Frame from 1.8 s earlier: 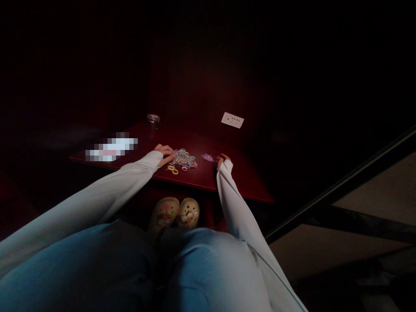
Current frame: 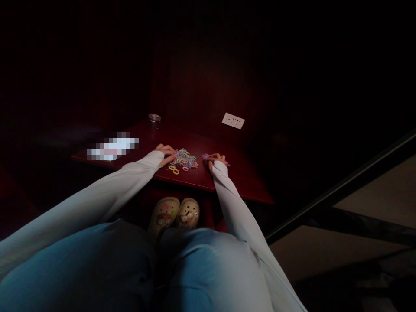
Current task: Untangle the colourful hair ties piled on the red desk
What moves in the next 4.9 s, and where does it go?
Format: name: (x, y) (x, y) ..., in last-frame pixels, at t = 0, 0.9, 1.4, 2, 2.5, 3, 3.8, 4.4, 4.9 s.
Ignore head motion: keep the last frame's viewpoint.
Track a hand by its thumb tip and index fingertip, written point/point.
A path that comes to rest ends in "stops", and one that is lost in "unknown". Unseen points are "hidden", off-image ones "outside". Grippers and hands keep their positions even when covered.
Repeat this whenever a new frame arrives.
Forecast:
left hand: (176, 155)/(175, 161) (176, 155)/(175, 161) (172, 155)/(176, 157) (177, 160)/(184, 157) (177, 157)/(181, 159) (179, 157)/(179, 161) (177, 154)/(180, 156) (178, 158)/(177, 158) (177, 156)/(176, 159)
right hand: (209, 161)/(204, 161) (208, 161)/(203, 161) (208, 160)/(204, 158) (186, 160)/(185, 156) (190, 157)/(189, 156) (184, 158)/(185, 159) (189, 153)/(187, 154) (184, 154)/(181, 157) (183, 155)/(181, 158)

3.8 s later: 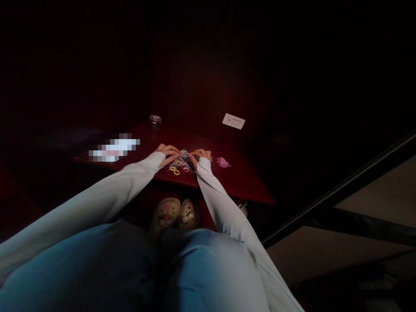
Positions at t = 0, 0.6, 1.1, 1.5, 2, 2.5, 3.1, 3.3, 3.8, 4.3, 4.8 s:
small pink hair tie: hidden hidden hidden hidden (181, 156) (182, 157) (214, 157) hidden hidden hidden hidden
left hand: (177, 155)/(180, 157) (178, 158)/(177, 158) (178, 157)/(177, 160) (176, 153)/(175, 157) (178, 157)/(177, 158) (178, 157)/(177, 158) (177, 154)/(177, 158) (177, 154)/(178, 158) (181, 163)/(182, 162) (180, 158)/(180, 159) (179, 155)/(180, 158)
right hand: (190, 154)/(188, 155) (184, 155)/(182, 157) (184, 156)/(182, 158) (181, 159)/(182, 161) (180, 162)/(179, 157) (182, 157)/(182, 159) (212, 156)/(212, 158) (205, 153)/(204, 154) (188, 161)/(188, 159) (187, 160)/(188, 159) (186, 157)/(187, 160)

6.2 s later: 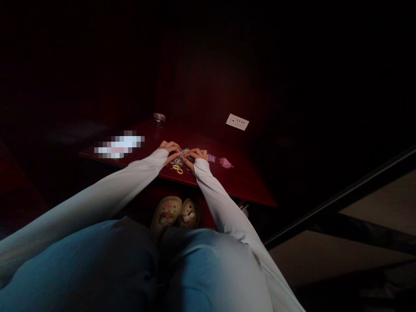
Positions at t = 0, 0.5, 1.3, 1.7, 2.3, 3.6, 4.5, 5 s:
small pink hair tie: (183, 153) (221, 155) hidden hidden hidden hidden hidden hidden
left hand: (179, 154)/(179, 154) (179, 153)/(180, 153) (177, 152)/(182, 146) (174, 160)/(171, 145) (169, 175)/(171, 148) (170, 177)/(172, 155) (171, 176)/(172, 152) (178, 167)/(181, 155)
right hand: (182, 157)/(182, 157) (220, 155)/(219, 157) (203, 162)/(209, 151) (191, 183)/(195, 163) (203, 188)/(213, 166) (212, 196)/(212, 177) stops

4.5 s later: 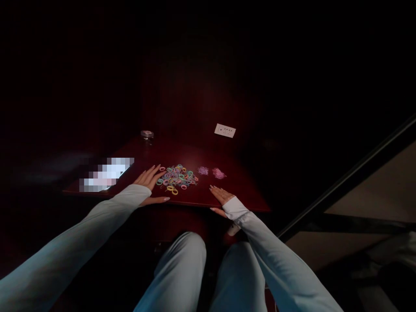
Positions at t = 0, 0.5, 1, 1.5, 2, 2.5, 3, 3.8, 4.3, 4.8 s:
left hand: (166, 196)/(164, 171) (172, 185)/(173, 171) (170, 183)/(172, 173) (179, 186)/(177, 167) (171, 174)/(169, 168) (181, 163)/(179, 162) (177, 164)/(179, 164) (181, 171)/(182, 171) (184, 167)/(184, 167) (185, 161)/(183, 165)
right hand: (211, 209)/(208, 189) (209, 211)/(207, 192) (200, 214)/(206, 195) (209, 205)/(209, 193) (210, 205)/(209, 194) (201, 191)/(200, 186) (192, 167)/(187, 167) (193, 170)/(189, 169) (188, 173)/(187, 174) (186, 175)/(185, 175)

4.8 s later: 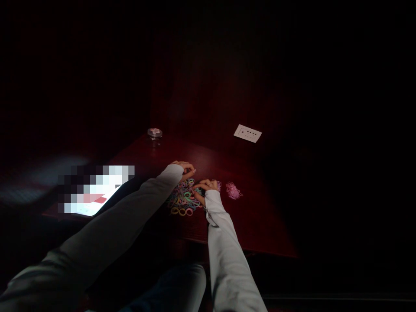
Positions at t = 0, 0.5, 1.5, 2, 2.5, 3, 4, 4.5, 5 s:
small pink hair tie: hidden hidden (194, 186) (194, 186) (196, 185) (229, 184) hidden hidden hidden
small pink hair tie: hidden hidden hidden hidden hidden hidden hidden (188, 175) (199, 171)
left hand: (194, 170)/(192, 173) (190, 179)/(188, 179) (189, 186)/(190, 185) (191, 184)/(191, 186) (193, 184)/(191, 186) (191, 171)/(194, 172) (171, 145)/(175, 150) (180, 148)/(181, 155) (194, 162)/(197, 164)
right hand: (194, 189)/(192, 188) (196, 188)/(193, 186) (195, 189)/(193, 187) (195, 186)/(195, 188) (196, 184)/(195, 186) (233, 183)/(231, 184) (196, 182)/(192, 185) (188, 178)/(187, 177) (197, 170)/(197, 172)

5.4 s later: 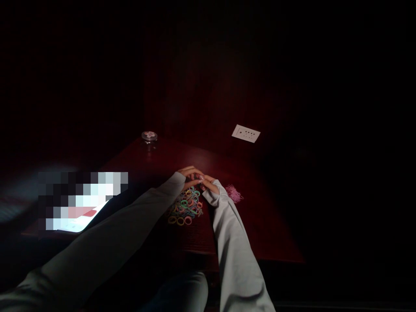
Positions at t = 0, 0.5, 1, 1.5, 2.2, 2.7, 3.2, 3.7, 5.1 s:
small pink hair tie: (201, 178) (200, 178) (200, 179) (202, 177) (237, 192) (236, 192) (237, 191) (237, 192) hidden
left hand: (200, 180)/(203, 176) (199, 175)/(199, 177) (198, 175)/(199, 177) (198, 180)/(202, 179) (190, 177)/(194, 175) (176, 177)/(180, 176) (170, 175)/(174, 179) (175, 181)/(177, 183) (170, 179)/(173, 169)

